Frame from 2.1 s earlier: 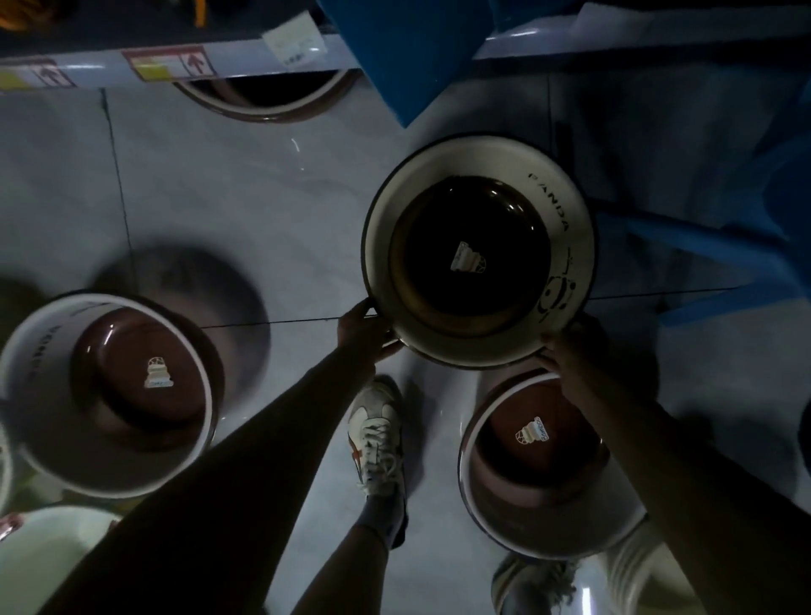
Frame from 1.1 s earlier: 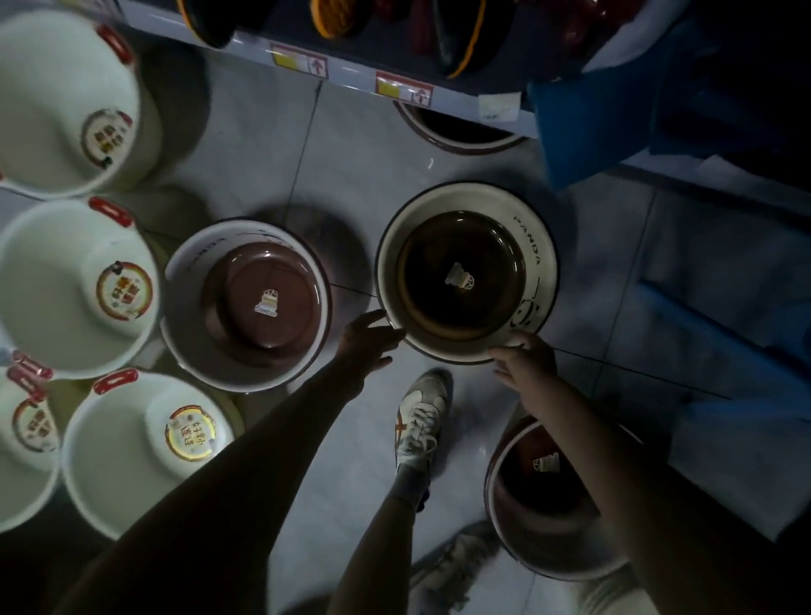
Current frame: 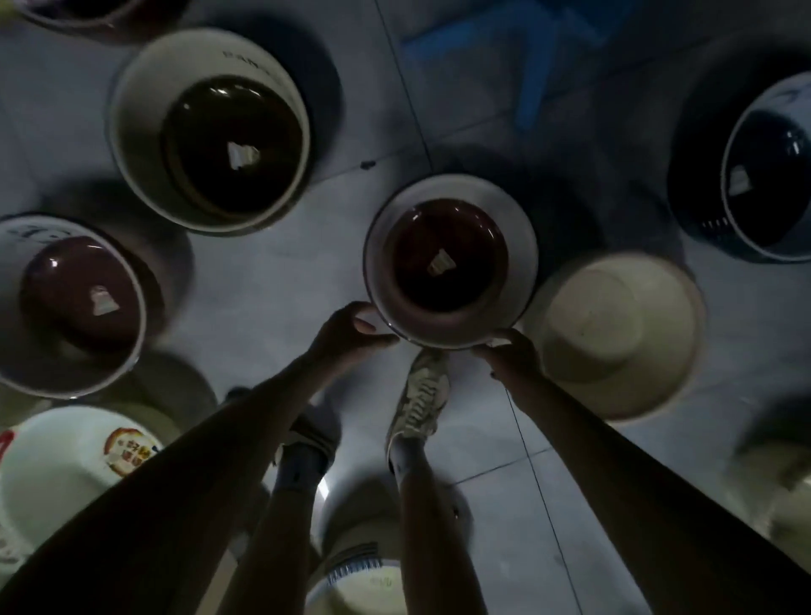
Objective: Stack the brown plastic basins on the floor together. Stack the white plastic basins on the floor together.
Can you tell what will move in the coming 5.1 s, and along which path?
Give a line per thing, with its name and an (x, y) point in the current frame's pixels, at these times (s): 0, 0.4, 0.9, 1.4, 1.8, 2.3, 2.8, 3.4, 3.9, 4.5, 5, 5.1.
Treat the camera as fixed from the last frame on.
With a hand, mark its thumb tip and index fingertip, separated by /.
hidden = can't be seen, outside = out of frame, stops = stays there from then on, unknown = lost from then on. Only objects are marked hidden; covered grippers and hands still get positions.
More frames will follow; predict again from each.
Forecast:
reddish-brown plastic basin: (450, 260) (451, 258) (431, 275) (284, 281) (99, 311) (22, 311) (57, 307) (53, 276) (21, 211) (28, 207) stops
white basin with red handles: (70, 469) (70, 469) (70, 469) (70, 469) (70, 469) (70, 469) (70, 469) (70, 469) (70, 469) (70, 469) (70, 469) (98, 486)
left hand: (402, 341)/(378, 310) (404, 330)/(374, 299) (370, 342)/(369, 333) (251, 399)/(245, 394) (112, 433)/(89, 428) (39, 421)/(39, 420) (71, 394)/(92, 396) (96, 348)/(93, 350) (31, 315)/(48, 322) (3, 438)/(24, 434) (74, 546)/(60, 566) (85, 545)/(46, 579)
right hand: (470, 341)/(482, 333) (470, 331)/(489, 331) (461, 344)/(469, 337) (365, 333)/(369, 322) (178, 332)/(182, 316) (86, 318)/(94, 307) (109, 324)/(136, 312) (119, 282)/(132, 263) (76, 260)/(109, 255) outside/(26, 373) (37, 457)/(2, 419) (43, 456)/outside

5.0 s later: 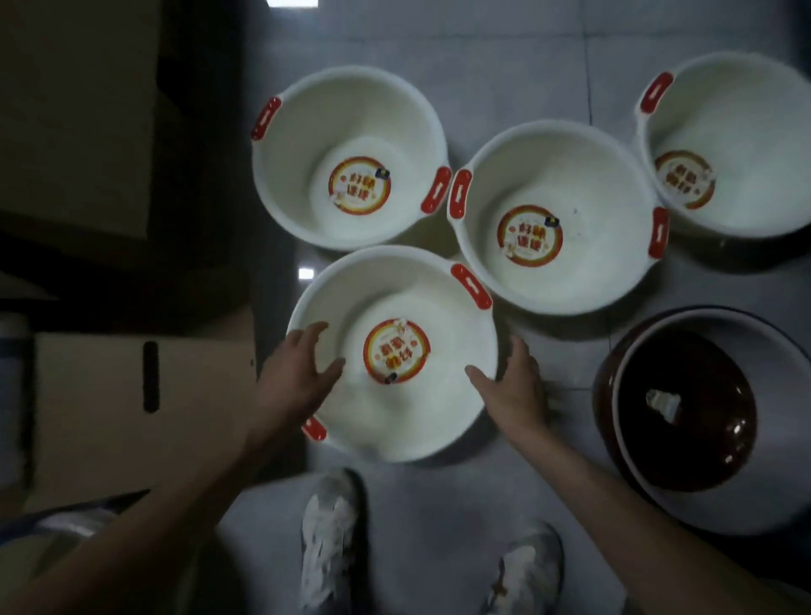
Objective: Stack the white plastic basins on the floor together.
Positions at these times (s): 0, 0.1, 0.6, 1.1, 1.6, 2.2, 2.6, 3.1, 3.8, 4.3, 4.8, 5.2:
white basin with red handles: (393, 353) (391, 356) (385, 366) (389, 365) (397, 366) (387, 283) (352, 158) (313, 137) (346, 174) (344, 165) (328, 153) (324, 145)
left hand: (345, 362)/(327, 325) (335, 341)/(316, 292) (328, 316)/(319, 275) (307, 353)/(289, 308) (305, 359)/(290, 350) (268, 292)/(274, 293) (262, 210)/(267, 214) (350, 204)/(348, 201) (301, 235)/(314, 255) (298, 218)/(305, 230) (315, 213)/(320, 219) (329, 209)/(330, 215)
right hand: (465, 367)/(513, 333) (458, 359)/(498, 308) (470, 348)/(490, 303) (465, 387)/(471, 357) (485, 382)/(490, 353) (497, 283)/(498, 266) (430, 230)/(433, 221) (376, 196)/(388, 183) (393, 224)/(405, 230) (393, 211)/(397, 213) (405, 178)/(397, 194) (397, 199)/(400, 208)

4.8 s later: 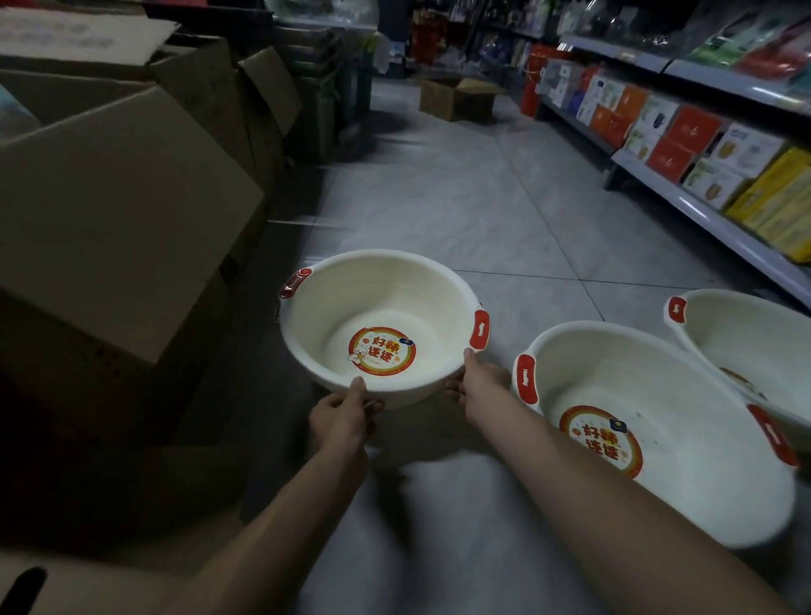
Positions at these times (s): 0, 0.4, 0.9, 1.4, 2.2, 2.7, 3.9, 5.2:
white basin with red handles: (653, 429) (653, 429) (653, 429) (653, 429) (652, 428) (666, 402) (392, 296) (565, 345)
left hand: (362, 379)/(365, 389) (381, 375)/(376, 386) (471, 356)/(463, 391) (620, 260)/(598, 278) (559, 393)/(534, 361) (564, 354)/(556, 344) (299, 289)/(285, 261) (496, 335)/(477, 307)
right hand: (468, 351)/(459, 366) (470, 364)/(471, 375) (562, 305)/(569, 298) (657, 252)/(663, 246) (761, 436)/(786, 416) (776, 419)/(784, 407) (471, 310)/(478, 286) (650, 369)/(664, 344)

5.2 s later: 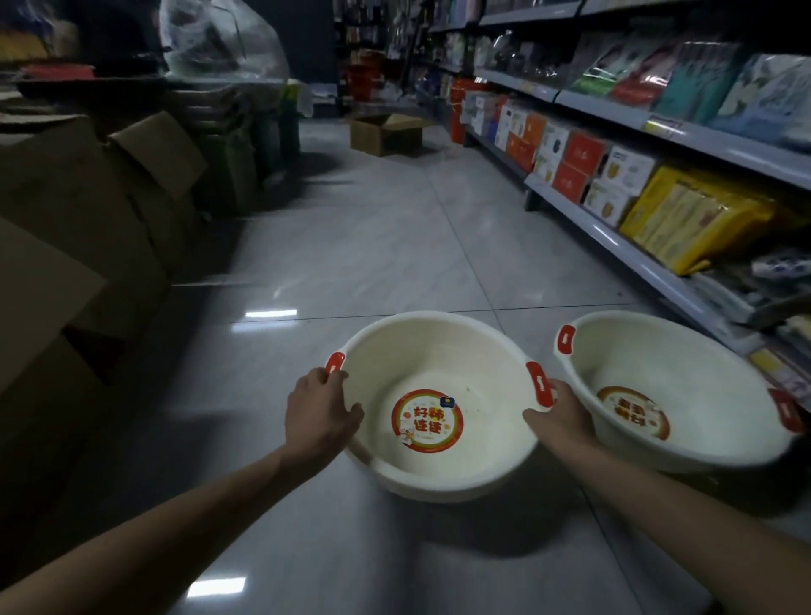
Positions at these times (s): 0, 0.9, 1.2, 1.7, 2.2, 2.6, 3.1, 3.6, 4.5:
white basin with red handles: (437, 402) (420, 397) (420, 397) (420, 397) (420, 397) (420, 397) (420, 397) hidden hidden
white basin with red handles: (675, 389) (683, 386) (678, 387) (683, 356) (625, 262) (474, 295) (439, 370) (436, 392) (434, 398)
left hand: (363, 403)/(345, 373) (668, 427)/(646, 428) (651, 435)/(641, 440) (666, 429)/(647, 424) (605, 363)/(588, 359) (464, 387)/(462, 386) (439, 448)/(425, 445) (403, 449)/(404, 489) (361, 425)/(357, 426)
right hand: (521, 418)/(537, 387) (694, 415)/(706, 448) (697, 452)/(692, 453) (727, 451)/(733, 441) (677, 376)/(682, 364) (536, 379)/(541, 368) (499, 438)/(517, 419) (503, 432)/(520, 441) (511, 438)/(507, 431)

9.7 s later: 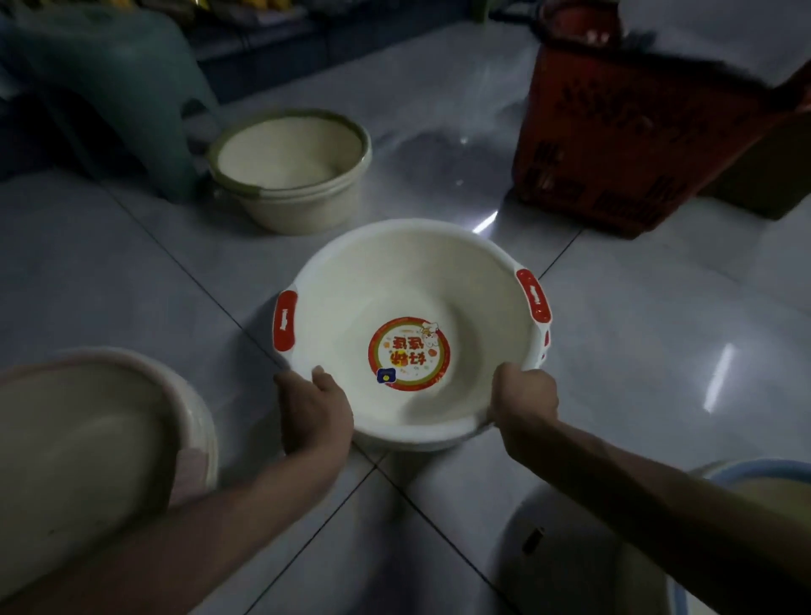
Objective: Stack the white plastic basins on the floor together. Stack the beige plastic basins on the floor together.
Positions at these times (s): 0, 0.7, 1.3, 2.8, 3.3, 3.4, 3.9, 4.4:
white basin with red handles: (412, 330) (410, 362) (389, 446) stops
stack of pink-rimmed beige basins: (89, 457) (89, 457) (89, 457) (136, 507) (162, 317) (208, 281) (390, 206) (413, 285)
left hand: (316, 372)/(301, 376) (308, 417)/(310, 417) outside/(32, 431) outside outside outside (168, 165)/(185, 183) (271, 285)/(275, 299)
right hand: (505, 371)/(506, 371) (493, 421)/(516, 407) (186, 490)/(195, 458) (237, 534)/(238, 514) (295, 327)/(300, 329) (344, 268)/(348, 275) (562, 169)/(547, 186) (549, 291)/(540, 284)

